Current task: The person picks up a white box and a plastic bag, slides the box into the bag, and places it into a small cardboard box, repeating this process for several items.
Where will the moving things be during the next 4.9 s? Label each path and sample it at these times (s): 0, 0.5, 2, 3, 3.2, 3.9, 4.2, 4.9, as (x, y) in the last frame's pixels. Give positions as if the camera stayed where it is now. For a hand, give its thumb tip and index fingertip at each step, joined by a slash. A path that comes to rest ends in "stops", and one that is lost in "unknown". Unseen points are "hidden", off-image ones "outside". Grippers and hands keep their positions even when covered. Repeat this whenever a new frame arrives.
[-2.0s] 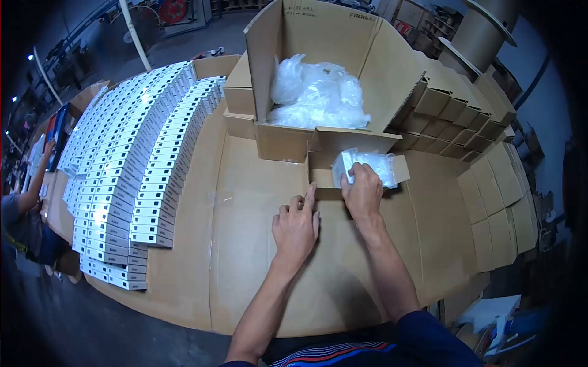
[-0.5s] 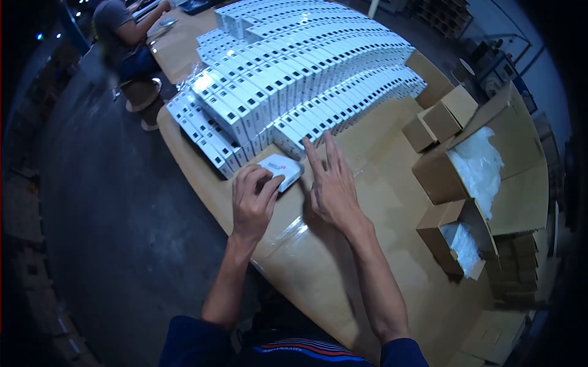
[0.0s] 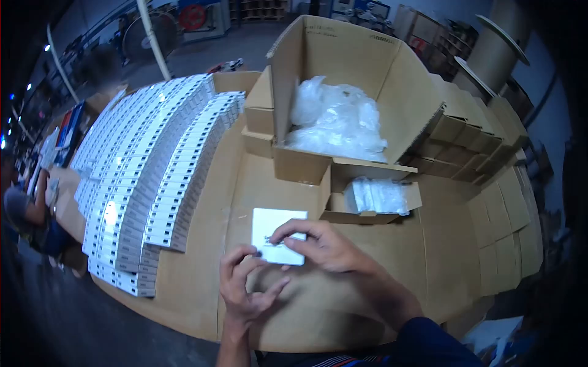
white box with logo: (279, 236) (402, 83) (353, 283) (375, 283) (350, 287) (336, 284) (326, 280) (317, 284)
left hand: (279, 272)/(263, 263) (341, 96)/(340, 86) (317, 299)/(308, 287) (334, 309)/(323, 294) (333, 309)/(324, 295) (331, 309)/(318, 288) (328, 304)/(317, 282) (287, 290)/(287, 266)
right hand: (285, 242)/(270, 242) (391, 92)/(388, 75) (340, 302)/(341, 300) (374, 293)/(389, 282) (356, 295)/(358, 290) (341, 294)/(338, 281) (355, 272)/(328, 271) (345, 280)/(340, 276)

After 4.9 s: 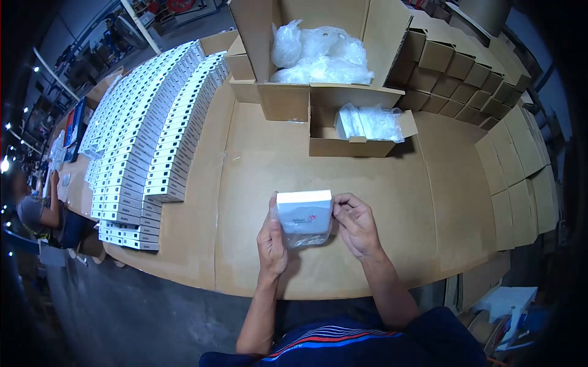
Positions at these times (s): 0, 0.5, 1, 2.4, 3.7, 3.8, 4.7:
white box with logo: (304, 213) (304, 217) (311, 218) (309, 220) (338, 123) stops
clear plastic bag: (306, 225) (302, 213) (310, 216) (309, 222) (337, 123) stops
left hand: (272, 219)/(274, 196) (269, 211)/(267, 185) (292, 210)/(304, 209) (302, 225)/(305, 212) (306, 180)/(298, 143) (289, 193)/(272, 157) (165, 213)/(155, 197)
right hand: (334, 208)/(329, 204) (318, 218)/(327, 200) (324, 212)/(323, 205) (330, 226)/(327, 216) (338, 135)/(343, 133) (334, 144)/(342, 126) (191, 188)/(167, 179)

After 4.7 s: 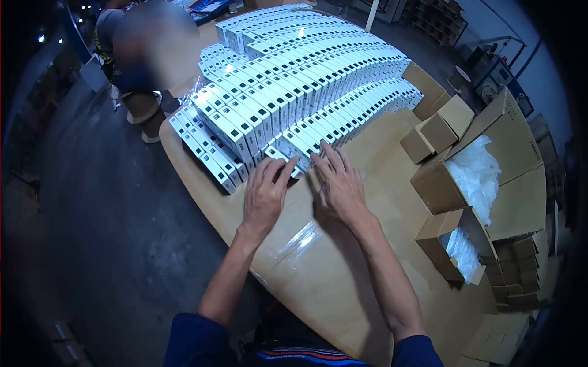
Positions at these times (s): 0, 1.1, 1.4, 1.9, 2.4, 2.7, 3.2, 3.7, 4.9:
white box with logo: (283, 162) (529, 198) (523, 195) (500, 212) (432, 295) (418, 299) (424, 290) (409, 304) (429, 289)
clear plastic bag: hidden hidden (499, 175) (493, 217) (430, 275) (408, 286) (405, 292) (408, 298) (392, 305)
left hand: (285, 181)/(294, 161) (495, 183)/(495, 175) (504, 163)/(501, 158) (496, 191)/(494, 186) (424, 277)/(424, 267) (418, 286)/(413, 272) (416, 301)/(410, 277) (425, 262)/(418, 261) (394, 312)/(397, 291)
right hand: (327, 183)/(315, 155) (523, 206)/(525, 194) (519, 199)/(523, 190) (501, 226)/(496, 226) (434, 304)/(425, 299) (407, 311)/(413, 300) (419, 302)/(408, 303) (403, 314)/(400, 311) (442, 303)/(460, 296)

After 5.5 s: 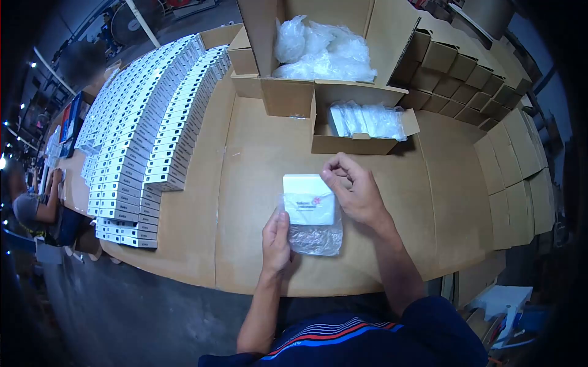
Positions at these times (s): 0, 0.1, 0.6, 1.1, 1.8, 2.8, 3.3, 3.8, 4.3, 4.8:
white box with logo: (309, 200) (307, 202) (308, 211) (304, 207) (307, 216) (312, 216) (346, 116) (330, 115) stops
clear plastic bag: (313, 225) (311, 226) (308, 214) (301, 201) (305, 212) (312, 218) (346, 115) (330, 114) stops
left hand: (281, 212)/(295, 199) (278, 211)/(290, 199) (277, 210)/(284, 192) (269, 206)/(275, 189) (288, 208)/(295, 210) (307, 222)/(307, 212) (325, 193)/(310, 153) (321, 169)/(316, 133) (320, 184)/(309, 143) (214, 209)/(188, 189)
right hand: (321, 174)/(326, 172) (329, 172)/(328, 168) (337, 198)/(333, 192) (332, 192)/(326, 180) (332, 203)/(326, 196) (328, 225)/(325, 210) (359, 137)/(367, 130) (335, 127)/(338, 121) (333, 135)/(338, 127) (279, 162)/(282, 122)

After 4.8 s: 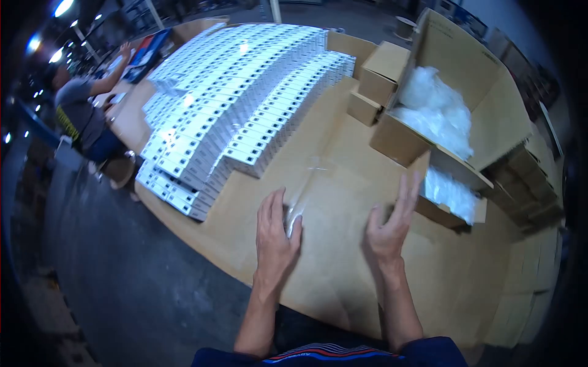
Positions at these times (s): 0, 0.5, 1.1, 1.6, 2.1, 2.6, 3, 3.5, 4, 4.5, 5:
white box with logo: (242, 165) (239, 163) (247, 191) (394, 188) (475, 95) (462, 101) (469, 110) (496, 88) (466, 197) (436, 239) (428, 248)
clear plastic bag: hidden hidden hidden hidden (426, 88) (452, 84) (460, 81) (459, 93) (450, 204) (426, 244) (421, 249)
left hand: (298, 219)/(282, 189) (244, 185)/(238, 161) (240, 215)/(237, 202) (385, 217)/(389, 201) (422, 83)/(414, 75) (449, 73)/(442, 68) (449, 61)/(444, 60) (453, 57)/(446, 59) (463, 169)/(460, 141) (428, 215)/(419, 219) (435, 216)/(428, 207)
right hand: (381, 205)/(405, 174) (273, 171)/(259, 151) (273, 173)/(255, 137) (406, 194)/(397, 187) (478, 98)/(475, 87) (461, 83)/(455, 91) (469, 92)/(462, 98) (478, 102)/(493, 86) (457, 222)/(467, 212) (432, 258)/(430, 250) (421, 259)/(419, 258)

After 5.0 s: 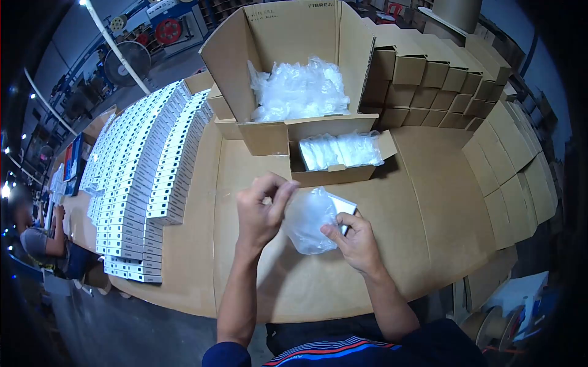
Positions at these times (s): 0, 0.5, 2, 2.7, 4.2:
white box with logo: (340, 212) (343, 202) (321, 199) (294, 210) (303, 230)
clear plastic bag: (310, 220) (310, 216) (310, 238) (304, 243) (301, 226)
left hand: (292, 186)/(285, 182) (300, 213)/(303, 206) (314, 245)/(301, 225) (273, 227)/(287, 218) (279, 222)/(294, 223)
right hand: (322, 228)/(326, 227) (329, 223)/(338, 234) (327, 192)/(349, 179) (320, 202)/(319, 192) (316, 240)/(313, 230)

